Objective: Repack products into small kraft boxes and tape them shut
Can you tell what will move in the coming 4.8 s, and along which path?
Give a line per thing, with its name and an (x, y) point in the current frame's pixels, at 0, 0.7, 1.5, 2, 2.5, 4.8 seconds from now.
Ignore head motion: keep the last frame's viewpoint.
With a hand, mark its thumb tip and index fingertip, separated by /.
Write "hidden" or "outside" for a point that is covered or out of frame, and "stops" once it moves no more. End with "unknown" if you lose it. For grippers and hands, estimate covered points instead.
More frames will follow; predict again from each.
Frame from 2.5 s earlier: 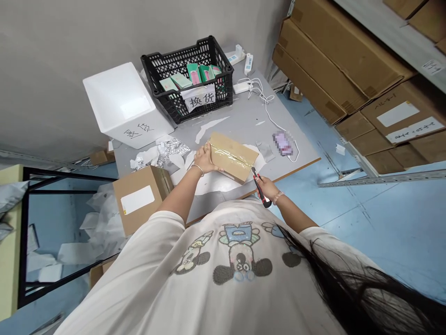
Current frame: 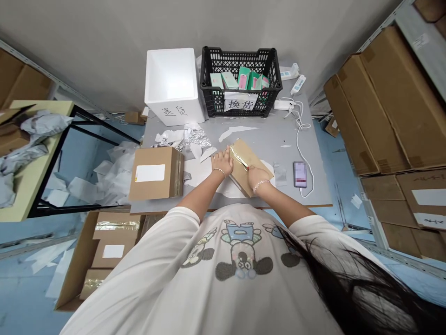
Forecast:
red and black utility knife: (246, 167) (290, 182) hidden hidden hidden (281, 191)
left hand: (233, 159)/(228, 147) (232, 159)/(221, 147) (242, 171)/(231, 160) (239, 172)/(229, 159) (235, 172)/(226, 158) (229, 182)/(224, 166)
right hand: (251, 179)/(251, 173) (290, 189)/(290, 187) (263, 165)/(270, 156) (253, 164)/(255, 164) (265, 170)/(263, 172) unknown

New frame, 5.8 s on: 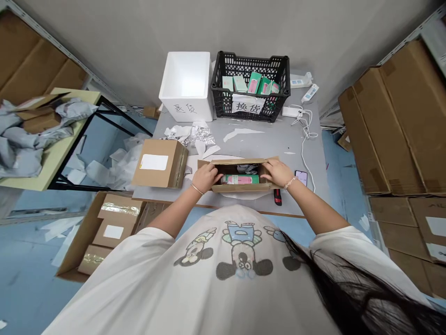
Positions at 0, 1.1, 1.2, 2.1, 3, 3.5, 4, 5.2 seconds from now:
small taped kraft box: (240, 175) (239, 178) (240, 178) (238, 171) (237, 159) stops
green and pink product carton: (240, 179) (233, 180) (233, 181) (234, 170) (246, 176) (279, 199) (247, 189) (243, 188)
left hand: (222, 176)/(216, 177) (224, 200)/(221, 172) (224, 200)/(221, 172) (223, 189)/(214, 165) (237, 160)/(231, 154) (258, 192)/(255, 190) (243, 187)/(242, 186) (239, 195)/(244, 180)
right hand: (262, 176)/(261, 164) (244, 178)/(239, 171) (244, 183)/(239, 175) (250, 178)/(246, 167) (262, 182)/(256, 172) (287, 214)/(292, 193) (251, 198)/(250, 185) (243, 194)/(245, 183)

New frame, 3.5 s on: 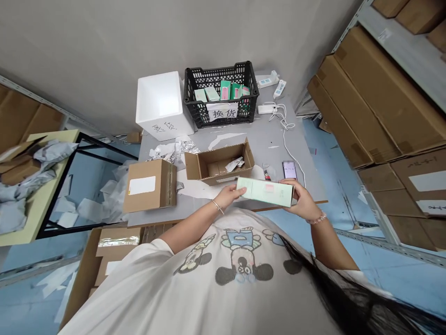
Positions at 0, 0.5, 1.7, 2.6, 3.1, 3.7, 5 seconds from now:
green and pink product carton: (265, 192) (239, 190) (234, 190) (240, 189) (244, 189) (240, 189) (236, 188)
left hand: (246, 190)/(245, 189) (235, 189)/(234, 188) (233, 198)/(234, 182) (243, 192)/(241, 180) (242, 192)/(243, 181) (239, 186)/(225, 180) (241, 198)/(237, 178)
right hand: (277, 204)/(278, 183) (244, 198)/(240, 185) (236, 196)/(236, 184) (239, 201)/(242, 182) (242, 198)/(245, 184) (244, 187)/(245, 183) (240, 197)/(239, 184)

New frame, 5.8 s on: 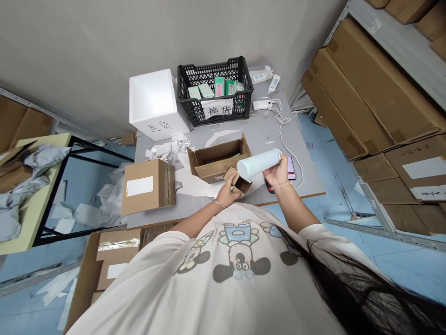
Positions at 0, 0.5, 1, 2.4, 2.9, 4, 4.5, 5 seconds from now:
green and pink product carton: (238, 183) (237, 184) (236, 182) (239, 181) (238, 181) (243, 180) (243, 181) (248, 178)
pale blue bottle with metal cap: (259, 164) (251, 172) (252, 177) (246, 180) (242, 180) hidden hidden hidden
left hand: (240, 194)/(235, 175) (241, 193)/(235, 175) (241, 192)/(235, 173) (237, 190)/(240, 171) (239, 190)/(238, 173) (242, 190)/(247, 183) (244, 194)/(246, 190) (238, 192)/(234, 181)
right hand: (280, 153)/(272, 154) (267, 158)/(265, 162) (256, 179)/(265, 167) (243, 188)/(247, 175) (238, 185)/(245, 172) (248, 187)/(245, 178) (250, 191)/(243, 173) (253, 185)/(253, 172)

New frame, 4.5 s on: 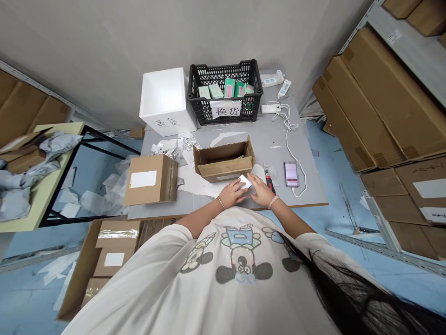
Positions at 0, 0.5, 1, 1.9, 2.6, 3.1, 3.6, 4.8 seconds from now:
small taped kraft box: (224, 160) (224, 160) (224, 160) (224, 160) (224, 160) (224, 160) (225, 167) (225, 171)
green and pink product carton: (245, 183) (250, 181) (259, 186) (235, 100) (231, 92) (229, 88) stops
left hand: (245, 197)/(247, 193) (239, 194)/(236, 183) (240, 188)/(237, 185) (223, 135)/(219, 125) (152, 180)/(141, 183) (196, 162)/(191, 160) (195, 170)/(194, 169) (206, 181)/(207, 163)
right hand: (250, 194)/(246, 176) (254, 189)/(256, 176) (272, 191)/(272, 183) (226, 103)/(229, 99) unknown

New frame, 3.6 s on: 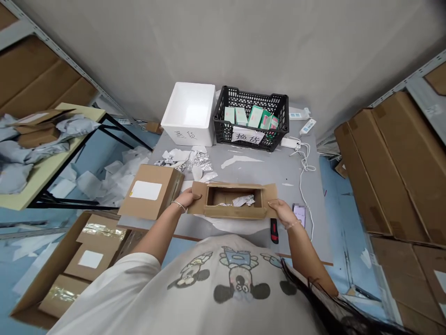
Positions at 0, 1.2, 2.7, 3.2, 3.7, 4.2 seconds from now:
small taped kraft box: (234, 201) (234, 205) (234, 194) (240, 191) (242, 194) (242, 196)
left hand: (203, 196)/(202, 192) (210, 207)/(216, 188) (214, 209)/(207, 196) (218, 204)/(213, 198) (219, 208)/(213, 213) (219, 211)/(216, 219)
right hand: (267, 202)/(263, 202) (263, 215)/(264, 197) (249, 195)/(253, 180) (249, 219)/(250, 219) (258, 217)/(260, 223) (256, 224)/(255, 230)

